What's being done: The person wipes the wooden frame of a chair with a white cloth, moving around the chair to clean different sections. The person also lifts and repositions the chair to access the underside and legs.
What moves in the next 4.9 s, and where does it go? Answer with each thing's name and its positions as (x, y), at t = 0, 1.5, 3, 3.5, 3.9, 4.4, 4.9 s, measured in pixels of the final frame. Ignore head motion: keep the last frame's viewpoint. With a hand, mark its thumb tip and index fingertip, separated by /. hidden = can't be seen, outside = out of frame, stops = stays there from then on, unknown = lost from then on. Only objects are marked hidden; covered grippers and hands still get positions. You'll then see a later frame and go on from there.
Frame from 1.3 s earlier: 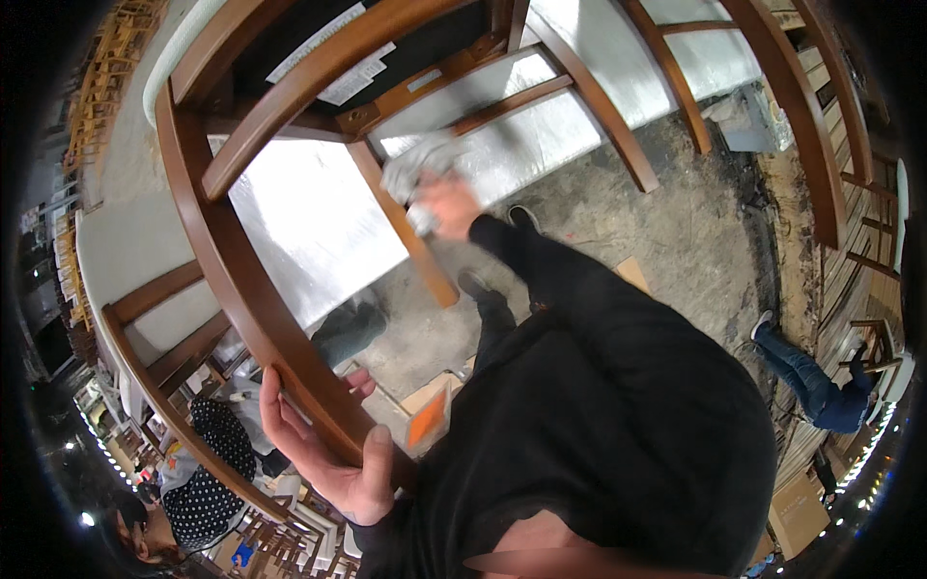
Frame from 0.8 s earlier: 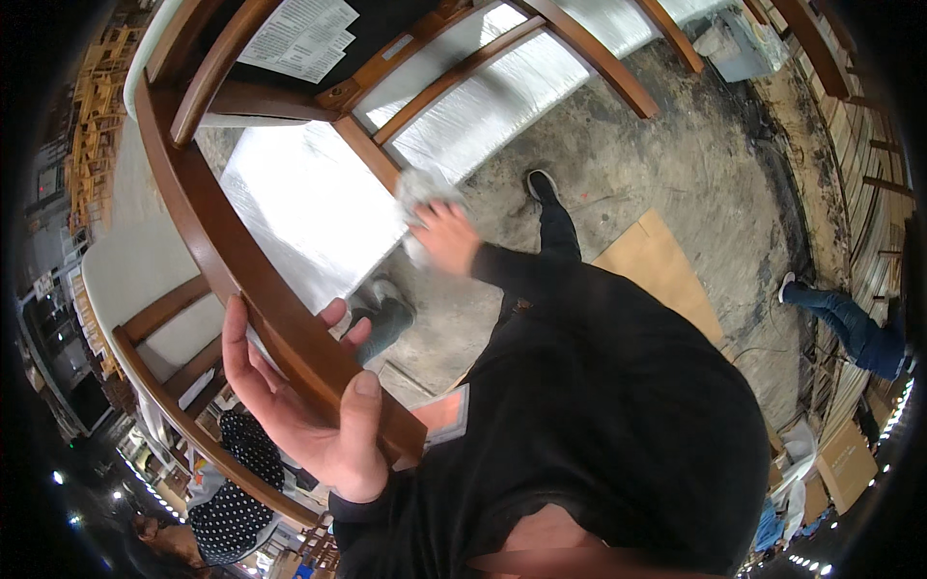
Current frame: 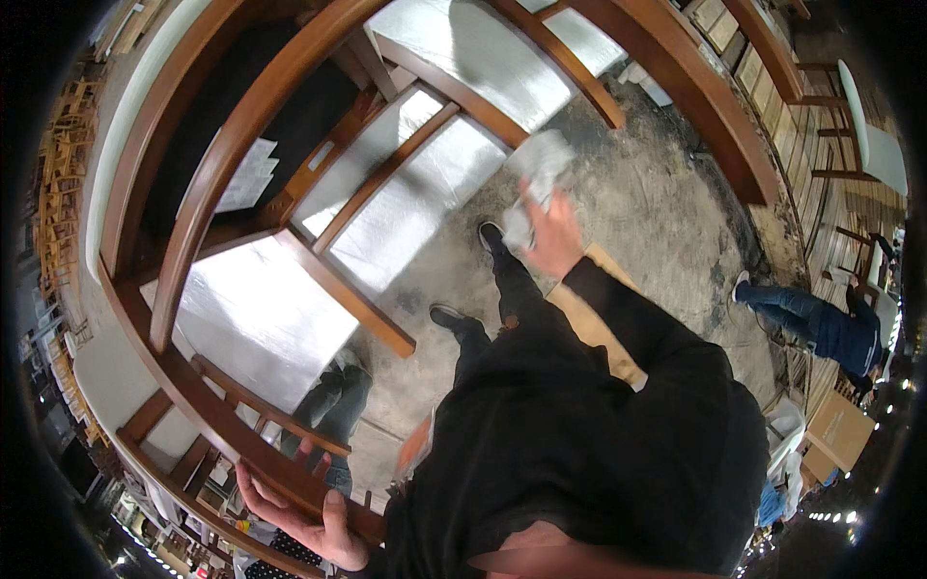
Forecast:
white cloth: (537, 174) (407, 49) hidden hidden (370, 25) (543, 137) (533, 145)
left hand: (329, 488)/(237, 461) (323, 503)/(249, 485) (335, 500)/(262, 490) (329, 494)/(259, 486) (333, 497)/(260, 485) (332, 483)/(257, 461) (336, 479)/(254, 448)
right hand: (511, 241)/(515, 195) (402, 74)/(386, 54) (345, 37)/(343, 10) (330, 34)/(328, 7) (367, 61)/(362, 30) (536, 147)/(538, 130) (526, 161)/(525, 130)

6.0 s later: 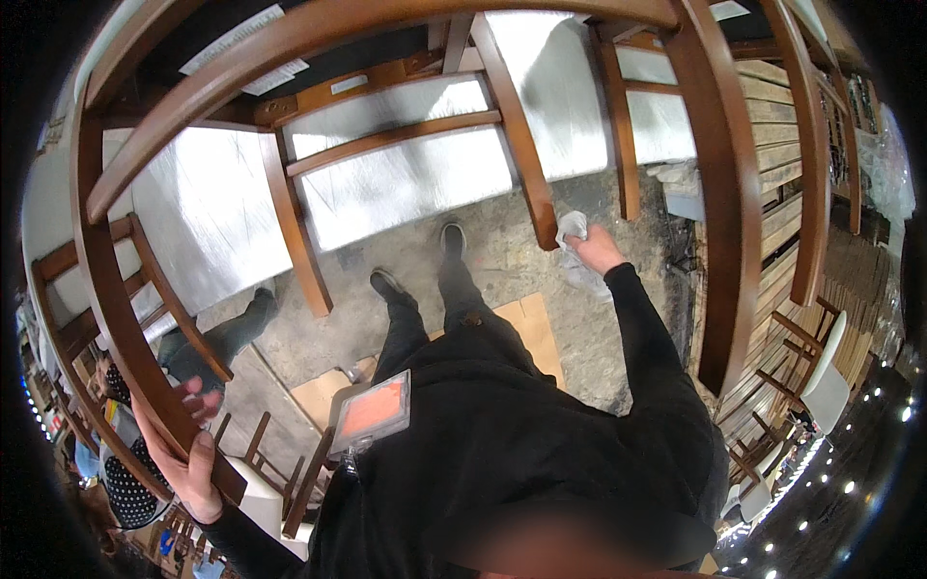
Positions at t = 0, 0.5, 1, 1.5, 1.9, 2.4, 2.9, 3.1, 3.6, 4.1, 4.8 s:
white cloth: (578, 246) (399, 139) (478, 113) (291, 152) (388, 101) (409, 125) (463, 76) (472, 78) (497, 82) (276, 151) (347, 324)
left hand: (196, 432)/(137, 367) (207, 434)/(142, 363) (216, 428)/(150, 346) (213, 427)/(157, 349) (217, 427)/(162, 344) (222, 443)/(156, 369) (210, 445)/(142, 379) (211, 451)/(139, 388) (218, 446)/(150, 375) (216, 443)/(152, 355) (269, 338)/(292, 311)
right hand: (568, 225)/(572, 223) (351, 177)/(345, 145) (469, 129)/(466, 114) (292, 154)/(283, 140) (391, 106)/(400, 76) (425, 153)/(411, 132) (471, 87)/(480, 66) (474, 86)/(493, 59) (491, 99)/(496, 86) (281, 180)/(268, 168) (330, 308)/(329, 304)

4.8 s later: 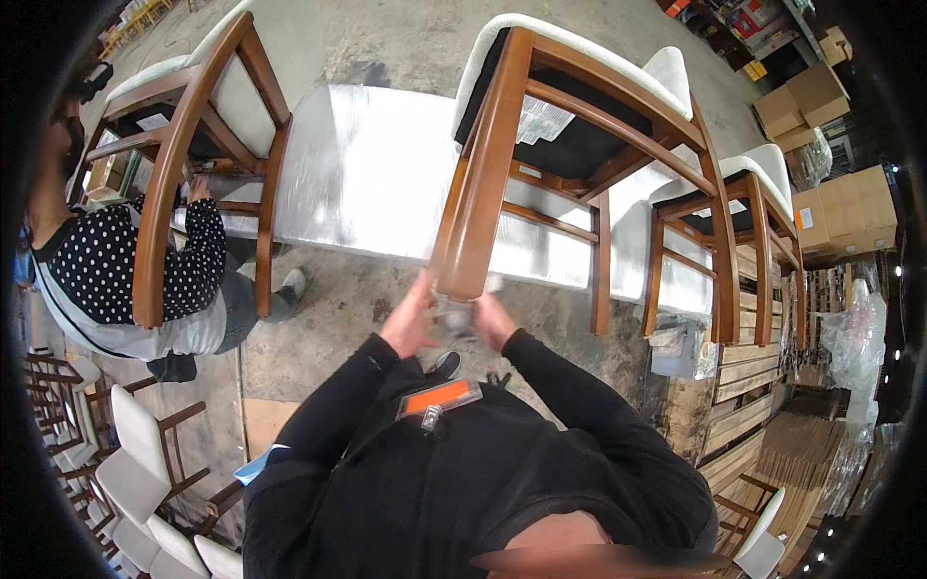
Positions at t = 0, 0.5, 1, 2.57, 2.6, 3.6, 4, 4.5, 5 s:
white cloth: (461, 313) (505, 224) (538, 47) (471, 171) (471, 171) (469, 193) (426, 283) (412, 288) (407, 290)
left hand: (423, 272)/(434, 274) (460, 273)/(477, 219) (546, 83)/(545, 53) (492, 180)/(473, 172) (493, 181)/(473, 175) (471, 218)/(467, 202) (447, 315)/(442, 298) (456, 281)/(451, 266) (444, 298)/(441, 291)
right hand: (464, 289)/(449, 294) (588, 246)/(590, 198) (433, 285)/(441, 256) (441, 276)/(561, 269) (441, 276)/(561, 268) (457, 241)/(527, 191) (452, 227)/(518, 170) stops

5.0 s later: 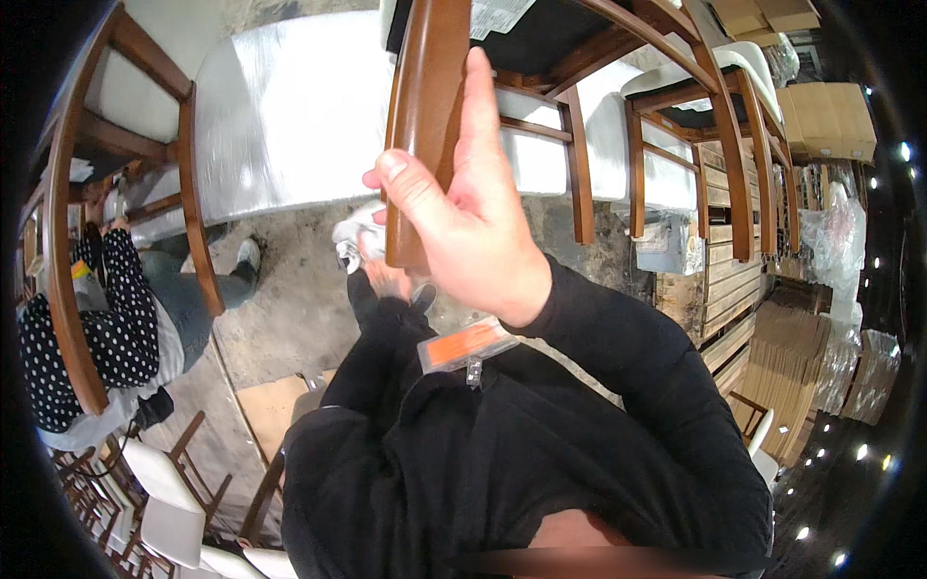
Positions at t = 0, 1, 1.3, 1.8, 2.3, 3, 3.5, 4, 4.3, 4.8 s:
white cloth: (361, 236) (384, 244) (449, 306) (455, 263) (597, 151) (591, 219) (400, 97) (576, 176) (587, 234) (563, 117)
left hand: (404, 235)/(400, 227) (357, 226)/(389, 217) (441, 255)/(452, 249) (446, 222)/(462, 245) (352, 112)/(326, 88) (403, 170)/(381, 31) (415, 172)/(429, 31) (469, 154)/(434, 24) (471, 162)/(428, 27) (436, 156)/(373, 30)
right hand: (391, 170)/(476, 67) (387, 144)/(473, 57) (375, 145)/(460, 60) (450, 296)/(455, 236) (559, 169)/(592, 149) (588, 217)/(601, 204) (394, 132)/(393, 113) (561, 209)/(581, 189) (567, 235)/(593, 226) (546, 101)/(563, 83)

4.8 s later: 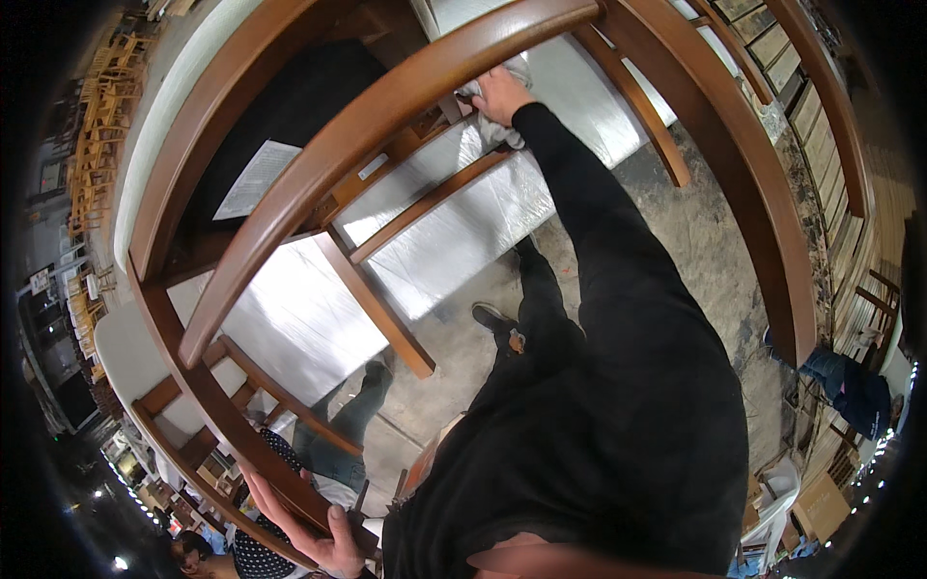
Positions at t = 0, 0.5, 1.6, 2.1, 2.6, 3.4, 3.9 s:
white cloth: (503, 98) (463, 155) (336, 240) (339, 272) (386, 339) (442, 169) hidden
left hand: (331, 505)/(250, 475) (340, 506)/(258, 472) (343, 502)/(261, 464) (348, 501)/(266, 463) (350, 495)/(271, 461) (330, 498)/(261, 462) (327, 501)/(258, 465)
right hand: (471, 100)/(468, 64) (454, 159)/(452, 128) (353, 281)/(335, 267) (365, 308)/(362, 292) (394, 351)/(385, 342) (442, 195)/(446, 180) (384, 179)/(386, 157)

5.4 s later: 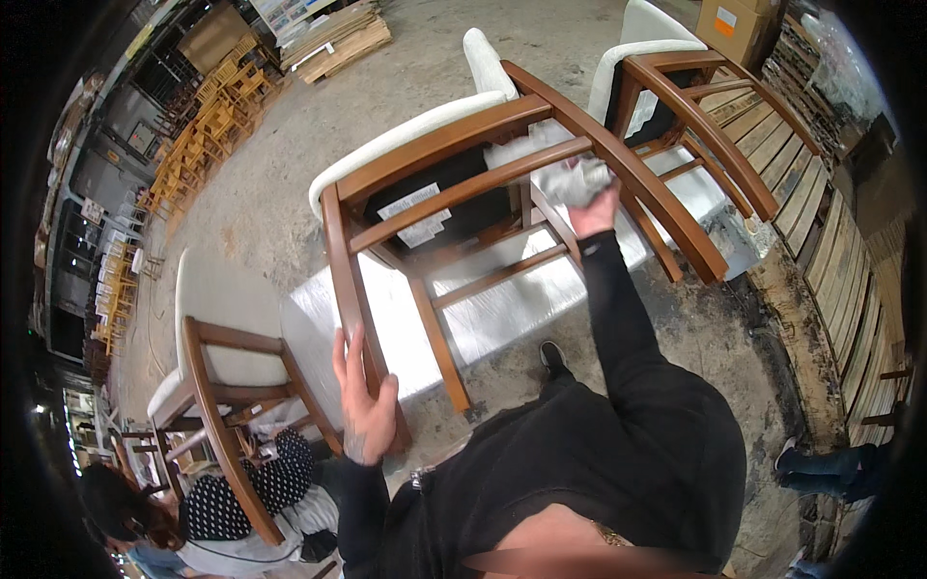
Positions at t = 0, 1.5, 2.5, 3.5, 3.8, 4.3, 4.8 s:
white cloth: (562, 171) (462, 152) (397, 225) (408, 283) (439, 266) (489, 240) (521, 237)
left hand: (387, 383)/(358, 326) (386, 392)/(357, 329) (384, 397)/(355, 336) (384, 400)/(349, 343) (386, 375)/(341, 338) (384, 391)/(334, 340) (385, 383)/(334, 342)
right hand: (614, 170)/(590, 156) (431, 176)/(440, 140) (399, 258)/(397, 249) (419, 285)/(412, 272) (423, 292)/(414, 275) (474, 252)/(472, 247) (499, 253)/(499, 242)

